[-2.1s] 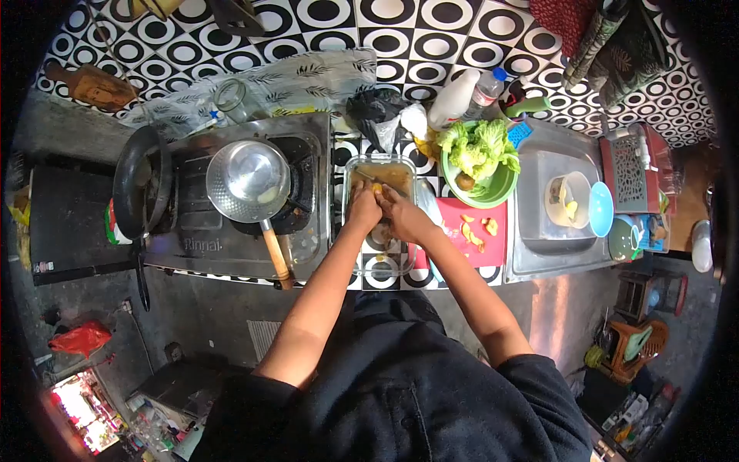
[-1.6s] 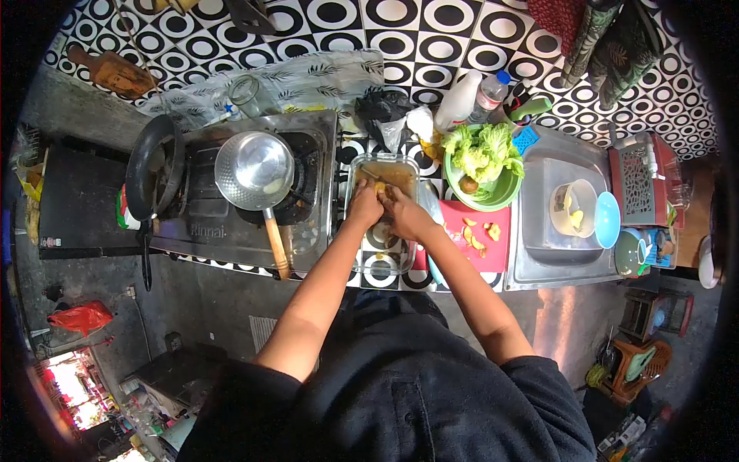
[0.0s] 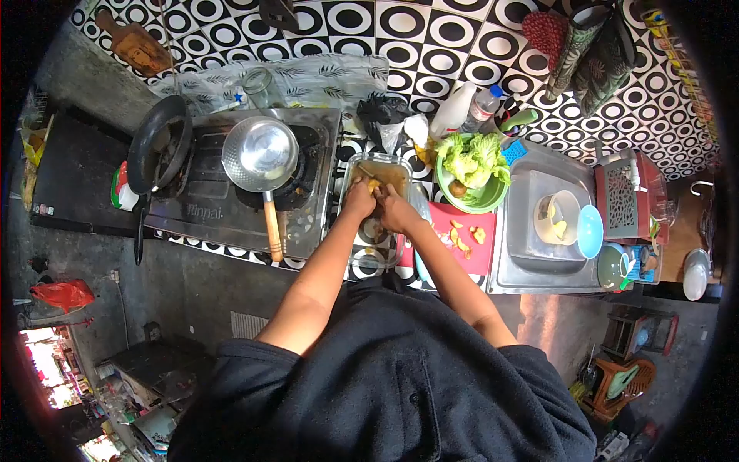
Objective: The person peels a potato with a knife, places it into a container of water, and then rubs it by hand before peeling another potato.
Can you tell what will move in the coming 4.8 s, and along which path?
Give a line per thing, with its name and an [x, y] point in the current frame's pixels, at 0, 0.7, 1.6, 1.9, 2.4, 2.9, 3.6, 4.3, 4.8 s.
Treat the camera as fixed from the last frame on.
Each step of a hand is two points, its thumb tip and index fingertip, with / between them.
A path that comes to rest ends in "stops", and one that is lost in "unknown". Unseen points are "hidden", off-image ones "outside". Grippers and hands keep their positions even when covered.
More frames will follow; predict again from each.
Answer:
yellow-brown potato: [373, 185] [376, 184] [376, 189] [371, 181] [370, 176] [364, 183] [361, 182] [365, 192] [372, 200]
left hand: [370, 194]/[368, 178] [370, 195]/[367, 177] [373, 200]/[368, 179] [380, 192]/[364, 171] [365, 172]/[372, 167] [358, 172]/[364, 171] [351, 170]/[355, 168] [354, 174]/[363, 178] [366, 178]/[369, 188]
right hand: [383, 216]/[376, 189] [383, 205]/[377, 187] [386, 213]/[379, 197] [392, 195]/[384, 184] [385, 206]/[384, 172] [380, 219]/[377, 176] [384, 222]/[373, 183] [376, 206]/[375, 185] [373, 214]/[381, 197]

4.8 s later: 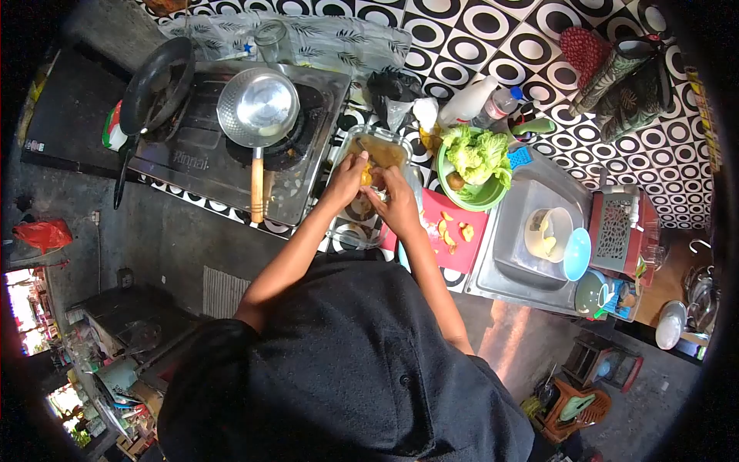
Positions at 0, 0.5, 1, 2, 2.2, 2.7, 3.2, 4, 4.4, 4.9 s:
yellow-brown potato: [366, 176] [372, 185] [368, 177] [351, 192] [348, 190] [350, 171] [369, 153] [368, 159] [366, 158] [362, 152]
left hand: [365, 152]/[366, 162] [375, 161]/[370, 172] [370, 149]/[376, 162] [349, 169]/[354, 179] [350, 168]/[356, 175] [352, 148]/[351, 160] [378, 155]/[367, 145] [365, 140]/[364, 144] stops
right hand: [365, 190]/[376, 174] [367, 196]/[383, 182] [369, 191]/[378, 169] [344, 203]/[360, 191] [343, 201]/[359, 186] [356, 174]/[369, 173] [390, 156]/[392, 148] [383, 169]/[386, 151] [393, 152]/[389, 145] [361, 176]/[369, 142]

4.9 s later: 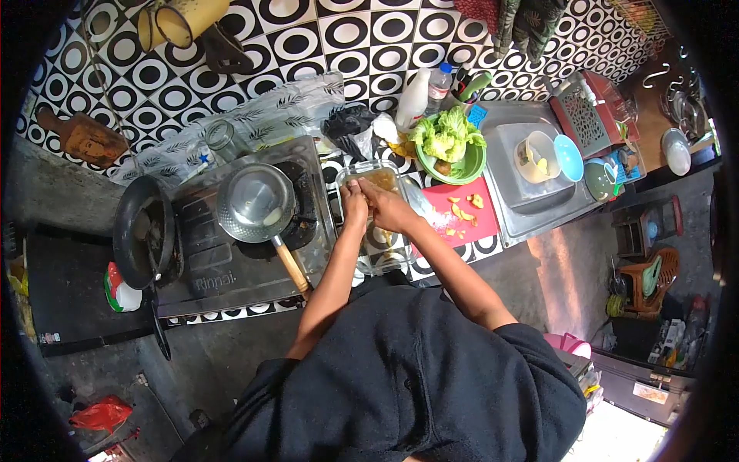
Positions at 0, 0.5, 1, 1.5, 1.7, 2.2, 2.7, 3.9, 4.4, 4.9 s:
yellow-brown potato: [360, 191] [363, 193] [362, 191] [369, 190] [361, 185] [352, 188] [357, 196] [370, 199] stops
left hand: [351, 180]/[355, 184] [352, 179]/[354, 184] [348, 179]/[354, 181] [359, 177]/[362, 181] [347, 171]/[351, 174] [339, 175]/[342, 177] [346, 180]/[351, 181] [360, 187]/[365, 190] stops
right hand: [372, 209]/[362, 179] [390, 186]/[381, 178] [382, 183]/[367, 167] [379, 200]/[372, 180] [382, 195]/[374, 193] [372, 193]/[362, 193] [370, 200]/[354, 175] [378, 213]/[384, 202] [377, 211]/[384, 201] [370, 206]/[379, 198]

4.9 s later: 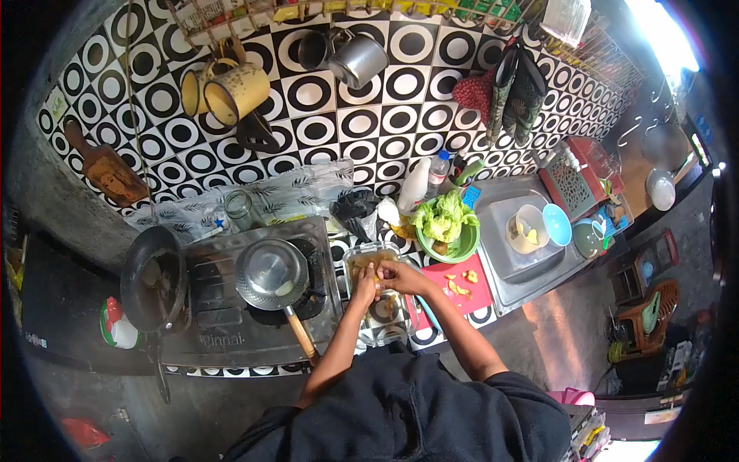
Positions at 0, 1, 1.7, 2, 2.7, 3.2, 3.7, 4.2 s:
yellow-brown potato: [376, 275] [362, 270] [363, 270] [365, 274] [372, 271] [370, 273] [373, 279] [371, 280]
left hand: [370, 261]/[372, 265] [351, 254]/[355, 259] [354, 256]/[357, 261] [357, 262]/[359, 266] [376, 271]/[366, 266] [373, 274]/[365, 264] [373, 278]/[364, 273] [374, 291]/[363, 272]
right hand: [376, 284]/[384, 277] [374, 275]/[379, 271] [386, 271]/[376, 247] [379, 293]/[371, 265] [381, 280]/[377, 262] [380, 281]/[371, 261] [378, 287]/[372, 268] [380, 284]/[378, 276]

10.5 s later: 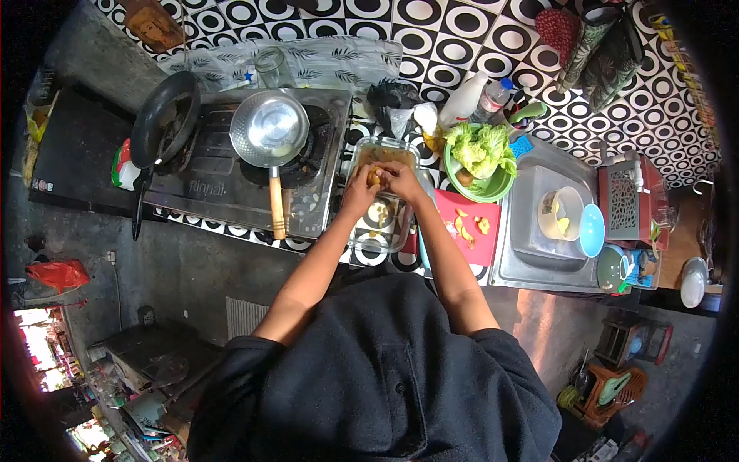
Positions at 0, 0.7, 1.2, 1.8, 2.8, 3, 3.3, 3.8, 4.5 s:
right hand: [379, 169]/[375, 165] [385, 176]/[384, 166] [385, 176]/[385, 168] [394, 166]/[397, 159] [386, 174]/[387, 165] [384, 178]/[386, 167] [386, 177]/[388, 164] [388, 176]/[393, 163] [395, 198]/[386, 163]

